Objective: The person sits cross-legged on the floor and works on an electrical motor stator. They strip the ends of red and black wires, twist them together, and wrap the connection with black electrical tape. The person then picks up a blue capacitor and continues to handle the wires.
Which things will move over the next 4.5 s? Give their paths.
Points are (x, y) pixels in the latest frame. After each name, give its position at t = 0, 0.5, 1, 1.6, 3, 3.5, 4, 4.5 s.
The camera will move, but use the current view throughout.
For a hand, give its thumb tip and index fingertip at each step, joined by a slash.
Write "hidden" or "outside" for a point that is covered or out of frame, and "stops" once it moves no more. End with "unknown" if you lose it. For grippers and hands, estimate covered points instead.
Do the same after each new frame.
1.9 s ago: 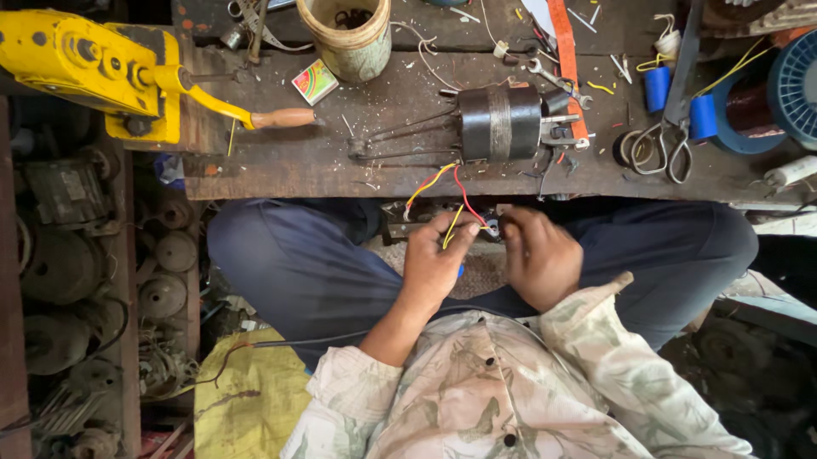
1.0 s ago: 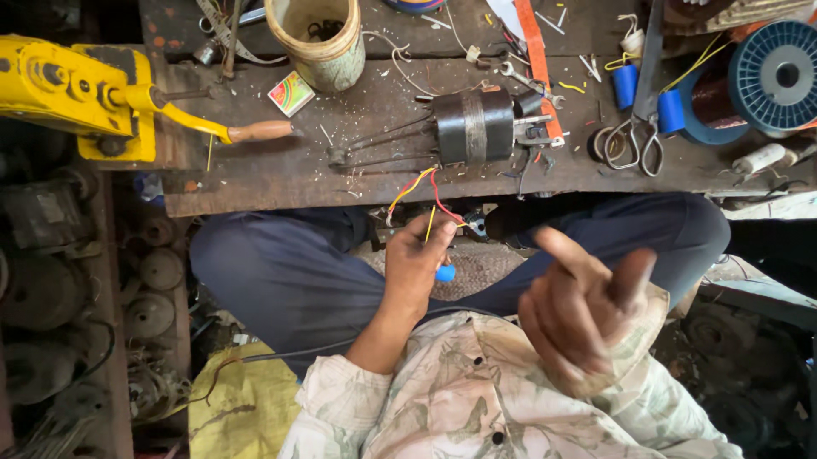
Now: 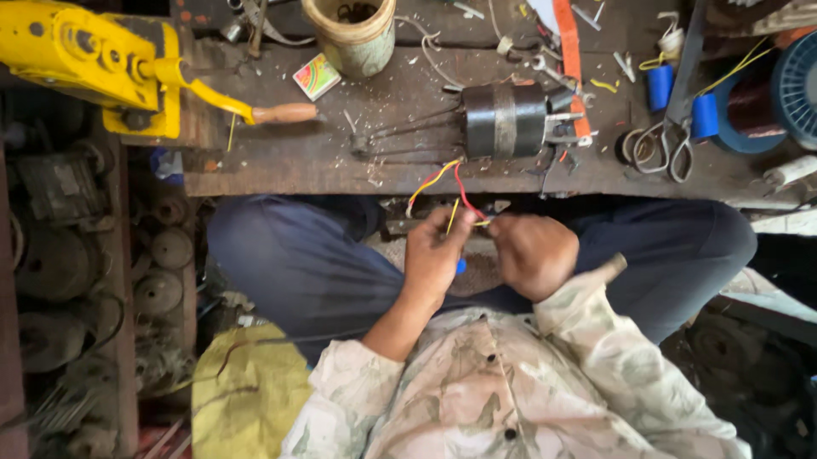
blue capacitor with yellow leads: (460, 266) (446, 263) (433, 259) (395, 247) (452, 232) (453, 231) (452, 230) (472, 208)
left hand: (470, 217)/(476, 222) (431, 253)/(430, 240) (447, 220)/(450, 211) (430, 231)/(434, 216) (482, 222)/(459, 213) (481, 222)/(460, 215) stops
right hand: (510, 207)/(507, 217) (432, 209)/(424, 204) (457, 211)/(457, 198) (506, 202)/(506, 192) (511, 222)/(503, 226) (513, 218)/(508, 222) (517, 230)/(519, 222) (493, 240)/(502, 219)

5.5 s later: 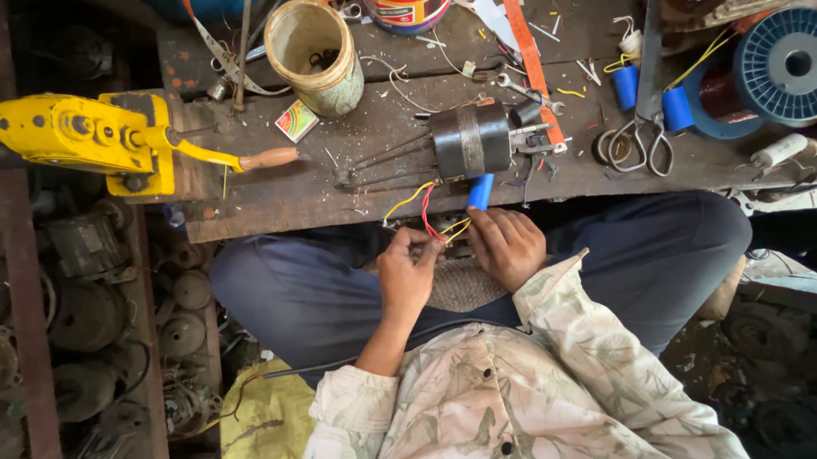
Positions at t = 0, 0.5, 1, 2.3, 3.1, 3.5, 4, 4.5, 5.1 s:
blue capacitor with yellow leads: (480, 191) (478, 201) (446, 296) hidden (490, 183) stops
left hand: (438, 239)/(431, 243) (436, 241)/(436, 240) (419, 256)/(403, 249) (451, 256)/(440, 252) (478, 259)/(456, 240) (421, 246)/(413, 224) (430, 232)/(436, 225) (429, 229)/(433, 225) (438, 227)/(451, 237)
right hand: (469, 226)/(472, 208) (464, 227)/(464, 213) (434, 255)/(422, 260) (449, 283)/(440, 267) (466, 223)/(462, 202) (465, 249)/(469, 246) (450, 247)/(451, 233) (448, 242)/(447, 230) (477, 254)/(489, 250)

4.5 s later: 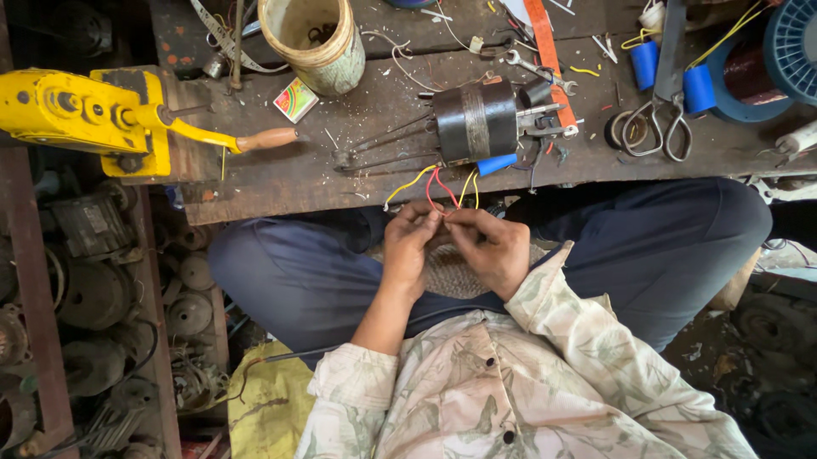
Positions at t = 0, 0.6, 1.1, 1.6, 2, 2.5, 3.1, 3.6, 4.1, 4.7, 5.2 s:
black cable with red and grey leads: (294, 356) (294, 356) (294, 356) (294, 356) (294, 356) (381, 315) (370, 325) (460, 322) (480, 307) (471, 297) (453, 293)
left hand: (433, 215)/(438, 211) (442, 213)/(456, 224) (424, 212)/(432, 218) (420, 214)/(414, 202) (423, 210)/(411, 197) (362, 283)/(340, 272) (295, 309)/(304, 272) (419, 308)/(436, 316) (456, 285)/(453, 269) (383, 274)/(390, 258) (401, 265)/(398, 256)
right hand: (452, 229)/(451, 216) (482, 242)/(495, 237) (474, 238)/(478, 226) (495, 198)/(490, 179) (502, 217)/(496, 199) (401, 344)/(397, 320) (435, 329)/(430, 320) (466, 300)/(454, 278) (474, 281)/(470, 272) (508, 253)/(509, 221) (506, 250)/(513, 222)

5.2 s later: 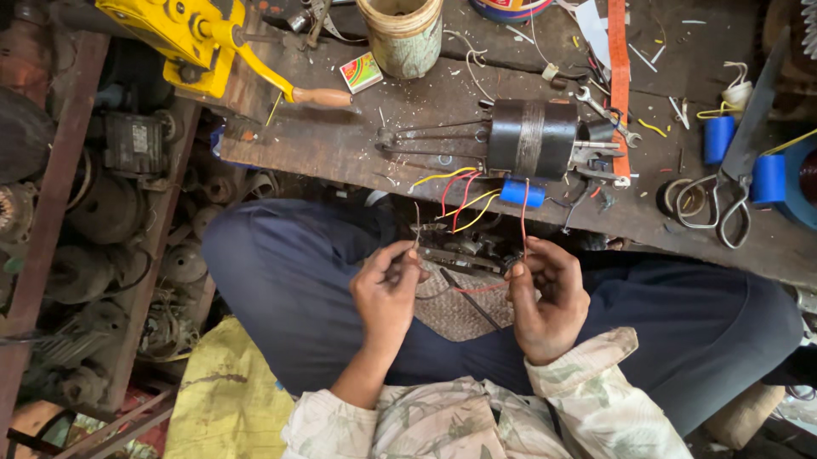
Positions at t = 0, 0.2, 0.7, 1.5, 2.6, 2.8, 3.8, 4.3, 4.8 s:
black cable with red and grey leads: (457, 286) (460, 283) (454, 277) (453, 272) stops
left hand: (412, 253)/(412, 245) (409, 248)/(406, 239) (406, 243)/(403, 229) (405, 228)/(404, 213) (413, 230)/(410, 215) (412, 230)/(411, 216) (420, 235)/(420, 221) stops

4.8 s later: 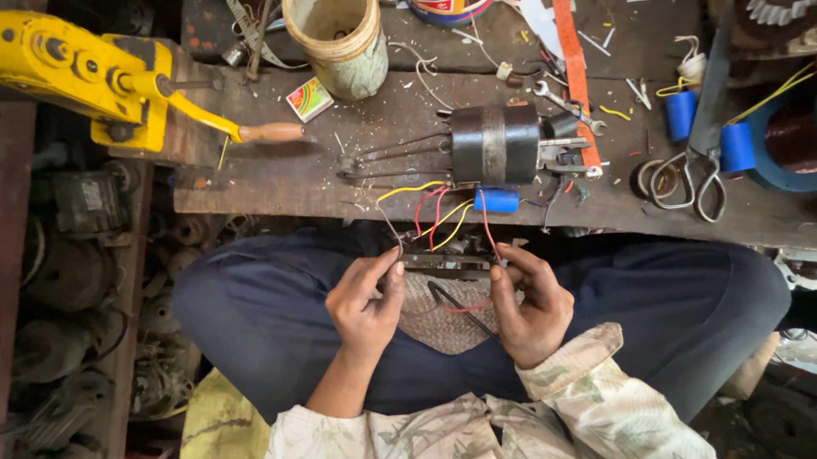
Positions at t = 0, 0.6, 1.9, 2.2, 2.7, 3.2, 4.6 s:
black cable with red and grey leads: (444, 298) (444, 296) (440, 299) (436, 298) (434, 300) (427, 305) (428, 308)
left hand: (397, 261)/(393, 248) (398, 265)/(395, 250) (396, 264)/(393, 249) (397, 266)/(393, 253) (395, 269)/(391, 253) (376, 268)/(369, 253) (390, 271)/(385, 257)
right hand: (495, 272)/(504, 248) (503, 258)/(514, 236) (493, 263)/(493, 241) (463, 258)/(454, 235) (475, 262)/(472, 248) (480, 294)/(476, 278) (478, 292)/(476, 276)

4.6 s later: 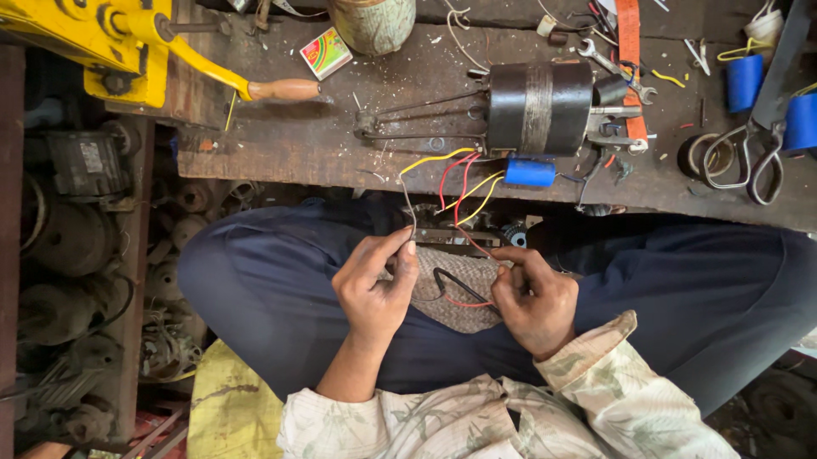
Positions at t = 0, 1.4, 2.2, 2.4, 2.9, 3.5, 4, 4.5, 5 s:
right hand: (501, 268)/(500, 251) (471, 259)/(463, 253) (472, 263)/(462, 255) (470, 265)/(461, 260) stops

